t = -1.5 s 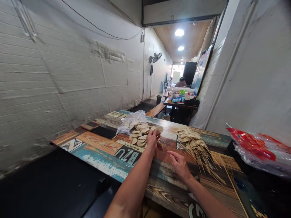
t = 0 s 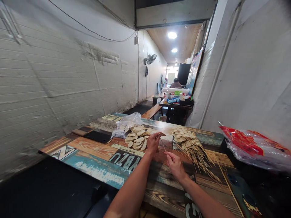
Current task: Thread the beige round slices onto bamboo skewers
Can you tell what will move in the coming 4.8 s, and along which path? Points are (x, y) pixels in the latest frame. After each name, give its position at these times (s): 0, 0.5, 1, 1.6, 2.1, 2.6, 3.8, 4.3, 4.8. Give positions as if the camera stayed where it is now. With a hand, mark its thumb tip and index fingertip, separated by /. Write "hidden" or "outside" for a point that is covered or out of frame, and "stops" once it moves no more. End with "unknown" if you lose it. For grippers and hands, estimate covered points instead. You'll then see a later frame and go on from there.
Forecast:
bamboo skewer: (164, 148) (164, 149) (164, 148) (163, 149) (164, 148) (165, 149) (165, 148) (168, 147) (171, 146)
beige round slice: (161, 134) (157, 133) (157, 134) (156, 134) (158, 134) (158, 134) (161, 132) (165, 134) (170, 142)
left hand: (162, 134)/(163, 133) (158, 131)/(156, 133) (158, 131)/(156, 133) (157, 131)/(154, 134) (159, 132)/(156, 135) (160, 132)/(158, 133) (159, 131)/(159, 133) (164, 134)/(162, 136) unknown
right hand: (166, 154)/(162, 153) (166, 155)/(162, 155) (167, 156)/(163, 155) (167, 157)/(162, 155) (167, 156)/(163, 154) (167, 155)/(164, 154) (167, 155)/(163, 153) (168, 152)/(165, 152) (172, 147)/(169, 150)

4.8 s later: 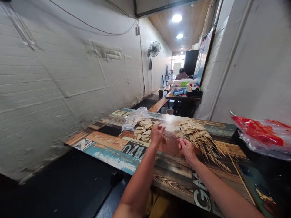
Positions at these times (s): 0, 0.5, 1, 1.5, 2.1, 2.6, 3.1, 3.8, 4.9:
bamboo skewer: (179, 137) (176, 138) (176, 138) (172, 140) stops
beige round slice: (178, 134) (174, 135) (174, 134) (170, 137) stops
beige round slice: hidden hidden (146, 131) (153, 128) (158, 125) (158, 123) (160, 124) (160, 126) (162, 126)
right hand: (179, 138)/(176, 141) (178, 140)/(174, 142) (177, 140)/(173, 142) (174, 143)/(170, 146) stops

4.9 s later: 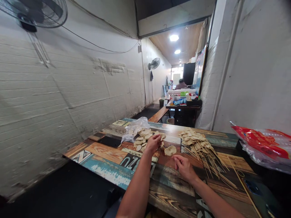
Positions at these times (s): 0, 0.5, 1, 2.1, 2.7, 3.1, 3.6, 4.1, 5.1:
bamboo skewer: (171, 153) (171, 153) (171, 153) (172, 153) (175, 149) (175, 150) (174, 146) (176, 148) (177, 149)
beige round slice: (170, 151) (170, 151) (170, 150) (170, 150) (175, 147) (174, 147) (175, 146) (175, 146) (177, 146)
beige round slice: (161, 137) (162, 137) (162, 136) (164, 136) (172, 142) (171, 142) (171, 141) (171, 141) (176, 140)
left hand: (163, 136)/(161, 135) (163, 136)/(160, 136) (162, 135)/(160, 135) (165, 136)/(161, 136) (171, 139)/(171, 140) (172, 143)/(171, 139) (163, 141)/(162, 136) (172, 141)/(170, 146) (172, 140)/(174, 144)
right hand: (174, 158)/(171, 159) (174, 157)/(170, 159) (175, 157)/(170, 159) (175, 157)/(170, 160) (177, 153)/(173, 156) (176, 154)/(173, 157) (177, 152)/(175, 155) (178, 152)/(175, 158) (178, 154)/(174, 158)

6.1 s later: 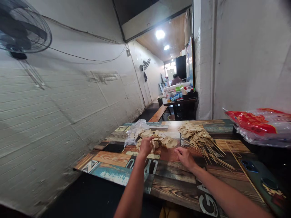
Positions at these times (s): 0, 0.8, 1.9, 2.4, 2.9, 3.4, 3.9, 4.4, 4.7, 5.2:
beige round slice: (154, 144) hidden (154, 133) (153, 133) (154, 132) (155, 132) stops

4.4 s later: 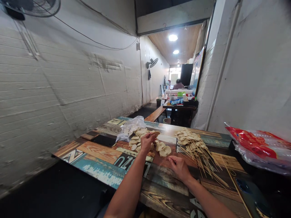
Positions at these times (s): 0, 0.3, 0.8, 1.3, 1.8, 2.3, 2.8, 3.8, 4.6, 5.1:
bamboo skewer: (165, 153) (165, 153) (166, 153) (166, 153) (167, 153) (167, 152) (166, 152) (173, 148) (174, 147) (176, 147)
beige round slice: (165, 151) (165, 151) (165, 152) (165, 151) (165, 151) (166, 150) (165, 150) (172, 145) (174, 144) (175, 145)
beige round slice: (161, 147) (160, 147) (160, 146) (160, 146) (161, 146) (161, 145) (161, 145) (170, 140) stops
beige round slice: (156, 134) (154, 134) (154, 134) (156, 136) (157, 136) (158, 135) (159, 137) (167, 136) (169, 135) (170, 136)
left hand: (156, 134)/(154, 133) (155, 133)/(153, 133) (154, 133)/(151, 135) (156, 134)/(154, 135) (156, 132)/(155, 134) (159, 133)/(159, 135) (159, 135)/(159, 135) (165, 138)/(167, 140) (157, 149)/(160, 149) (162, 143)/(162, 140)
right hand: (170, 158)/(166, 162) (169, 158)/(166, 162) (169, 157)/(168, 165) (169, 156)/(167, 162) (170, 156)/(168, 162) (170, 157)/(167, 161) (170, 156)/(166, 161) (174, 151)/(170, 154) (176, 152)/(173, 157) (177, 152)/(174, 157)

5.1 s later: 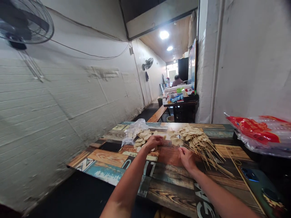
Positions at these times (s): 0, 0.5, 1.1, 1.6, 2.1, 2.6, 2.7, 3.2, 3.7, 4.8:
bamboo skewer: (178, 144) (178, 145) (172, 147) (177, 144) (171, 151) stops
beige round slice: (177, 142) (178, 143) (171, 144) (176, 142) (170, 149) stops
beige round slice: (174, 138) (174, 138) (167, 140) (173, 137) (165, 145) stops
beige round slice: (171, 134) (172, 133) (163, 136) (170, 133) (161, 141) stops
beige round slice: hidden hidden (157, 133) (163, 136) (156, 134) (157, 133) stops
narrow beige slice: (166, 142) (169, 153) stops
left hand: (164, 142)/(164, 139) (157, 141)/(155, 140) (158, 131)/(158, 131) (164, 136)/(161, 134) (157, 132)/(155, 132) (157, 132)/(155, 133) stops
right hand: (179, 148)/(178, 154) (179, 148)/(178, 154) (175, 152)/(172, 153) (178, 148)/(177, 150) (175, 155)/(172, 156) (175, 155)/(172, 157) (175, 154)/(172, 157) (175, 155)/(172, 157) (175, 155)/(172, 159) (175, 154)/(171, 155)

